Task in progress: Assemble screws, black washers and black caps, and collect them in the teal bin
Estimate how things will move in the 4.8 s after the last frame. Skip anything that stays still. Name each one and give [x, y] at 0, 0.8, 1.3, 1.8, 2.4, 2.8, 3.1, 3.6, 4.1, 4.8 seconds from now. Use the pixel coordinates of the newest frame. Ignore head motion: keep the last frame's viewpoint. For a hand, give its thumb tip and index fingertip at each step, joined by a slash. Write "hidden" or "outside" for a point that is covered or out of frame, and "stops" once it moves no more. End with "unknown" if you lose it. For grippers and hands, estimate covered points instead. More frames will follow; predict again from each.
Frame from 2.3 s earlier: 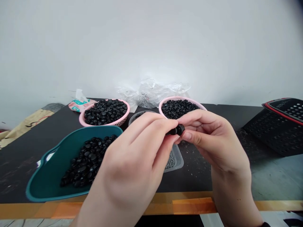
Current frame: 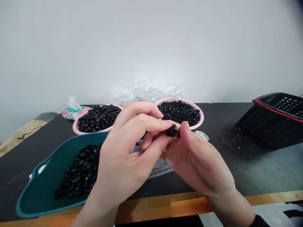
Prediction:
black plastic cap assembly: [173, 131] [173, 131] [180, 140] [179, 140] [179, 140] [182, 141] [178, 139] [171, 130] [174, 133] [178, 139]
left hand: [160, 131]/[172, 131] [163, 132]/[172, 133] [161, 136]/[183, 134] [164, 139]/[175, 132] [162, 140]/[179, 136] [167, 143]/[182, 139] [165, 141]/[180, 136] [162, 134]/[171, 128] [165, 138]/[176, 129] [168, 140]/[181, 132]
right hand: [175, 123]/[158, 141] [179, 118]/[156, 136] [186, 143]/[161, 137] [180, 146]/[163, 132] [176, 147]/[187, 137] [184, 151]/[194, 141] [183, 139]/[187, 136] [176, 134]/[177, 123] [179, 136]/[181, 129] [184, 134]/[190, 142]

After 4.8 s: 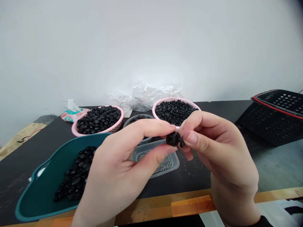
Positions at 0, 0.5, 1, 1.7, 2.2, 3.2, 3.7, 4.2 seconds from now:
black plastic cap assembly: [174, 139] [175, 140] [174, 133] [172, 137] [174, 138] [161, 138] hidden hidden
left hand: [165, 140]/[177, 132] [160, 140]/[179, 132] [163, 136]/[175, 133] [162, 139]/[177, 135] [200, 156]/[176, 113] [160, 140]/[171, 126] unknown
right hand: [181, 134]/[187, 142] [178, 140]/[186, 146] [177, 124]/[180, 133] [176, 126]/[164, 153] [183, 141]/[163, 149] [169, 132]/[150, 148] [174, 117]/[175, 118] [172, 119]/[174, 118]

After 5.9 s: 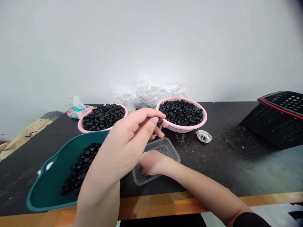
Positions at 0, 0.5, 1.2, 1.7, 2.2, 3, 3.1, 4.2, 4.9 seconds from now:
small black washer insert: [160, 124] [163, 121] [172, 130] [175, 135] [179, 140] [166, 133] [165, 134] hidden [190, 135]
black plastic cap: hidden hidden hidden [205, 133] [206, 133] [179, 125] [179, 128] [173, 131] [181, 133]
small metal screw: hidden hidden [187, 124] [182, 140] [184, 139] [174, 130] [174, 131] hidden hidden
left hand: [157, 118]/[166, 121] [161, 125]/[166, 118] [173, 133]/[178, 127] [178, 138]/[184, 132] [180, 144]/[186, 138] [170, 136]/[175, 128] [169, 136]/[172, 130] [172, 133]/[175, 133] [173, 134]/[183, 130]
right hand: [143, 168]/[144, 169] [148, 143]/[150, 144] [187, 120]/[186, 123] [184, 140]/[188, 135] [184, 137]/[191, 131] [181, 129]/[179, 117] [182, 131]/[179, 120] [172, 134]/[171, 120] [191, 132]/[193, 129]

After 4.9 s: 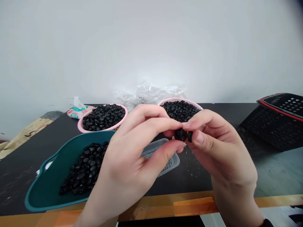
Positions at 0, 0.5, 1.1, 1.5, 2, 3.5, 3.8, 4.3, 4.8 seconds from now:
black plastic cap: [180, 134] [179, 133] [186, 139] [150, 129] hidden hidden hidden hidden hidden
small black washer insert: hidden hidden hidden hidden hidden [146, 122] [148, 122] [153, 122] [169, 131]
left hand: [172, 135]/[182, 131] [167, 135]/[179, 126] [177, 137]/[184, 134] [137, 131]/[144, 126] [116, 127]/[116, 130] [147, 124]/[147, 125] [148, 125]/[151, 126] [153, 125]/[157, 121] [165, 132]/[176, 126]
right hand: [190, 134]/[192, 131] [189, 130]/[193, 134] [190, 134]/[195, 130] [180, 121]/[167, 113] [179, 118]/[178, 117] [139, 178]/[140, 169] [139, 174]/[141, 169] [152, 153]/[154, 150] [181, 132]/[194, 157]

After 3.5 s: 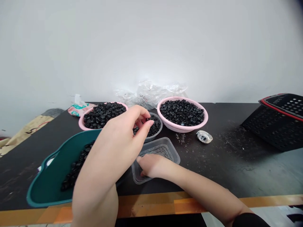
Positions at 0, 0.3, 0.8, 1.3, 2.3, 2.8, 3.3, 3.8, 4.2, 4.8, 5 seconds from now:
small black washer insert: [148, 120] [150, 120] [155, 120] [173, 128] [169, 124] [168, 122] [163, 116] [158, 117] [156, 117] [163, 125] [170, 130]
black plastic cap: hidden hidden hidden [203, 153] hidden hidden hidden [179, 124] [179, 125] stops
small metal screw: hidden hidden hidden [180, 128] [175, 124] [173, 123] [166, 119] [167, 120] [168, 121] [171, 124] [177, 128]
clear rectangular tray of screws: [155, 160] [153, 160] [159, 155] [162, 155] stops
left hand: [149, 122]/[149, 122] [150, 123]/[153, 123] [156, 123]/[160, 119] [168, 130]/[179, 124] [174, 136]/[187, 114] [164, 127]/[173, 123] [156, 120]/[168, 117] [154, 120]/[165, 117] [151, 121]/[164, 117] [156, 129]/[168, 122] [160, 135]/[174, 125]
right hand: [140, 176]/[140, 167] [140, 172]/[141, 167] [153, 152]/[155, 149] [185, 130]/[197, 155] [169, 131]/[179, 148] [177, 124]/[178, 135] [159, 122]/[162, 118] [179, 105]/[175, 130] [192, 128]/[207, 168] [183, 131]/[181, 119] [178, 134]/[179, 118]

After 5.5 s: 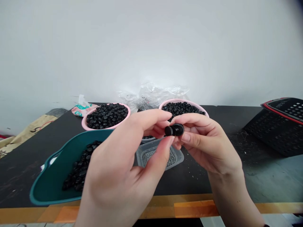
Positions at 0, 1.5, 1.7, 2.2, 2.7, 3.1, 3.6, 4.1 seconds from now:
small black washer insert: [169, 131] [192, 137] [192, 134] [192, 139] hidden hidden hidden hidden
black plastic cap: [178, 130] [183, 134] [183, 134] [183, 137] [188, 139] [180, 137] [170, 141] [94, 127]
left hand: [165, 137]/[174, 117] [174, 135]/[188, 127] [180, 134]/[191, 129] [177, 137]/[186, 133] [179, 138]/[191, 134] [186, 144]/[193, 137] [175, 143]/[183, 143] [92, 130]/[95, 128]
right hand: [179, 136]/[180, 122] [191, 140]/[200, 131] [191, 138]/[196, 126] [193, 145]/[200, 135] [182, 147]/[190, 119] [177, 145]/[164, 121] [166, 154]/[158, 123] [179, 122]/[178, 123]

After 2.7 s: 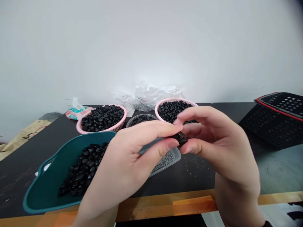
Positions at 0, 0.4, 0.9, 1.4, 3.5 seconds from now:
black plastic cap: [179, 139] [172, 137] [162, 141] [88, 130] hidden
left hand: [171, 138]/[183, 134] [178, 144]/[185, 136] [167, 144]/[175, 143] [85, 134]/[89, 131] unknown
right hand: [174, 147]/[179, 119] [170, 145]/[155, 122] [160, 154]/[149, 125] [175, 121]/[175, 122] [150, 137]/[151, 135]

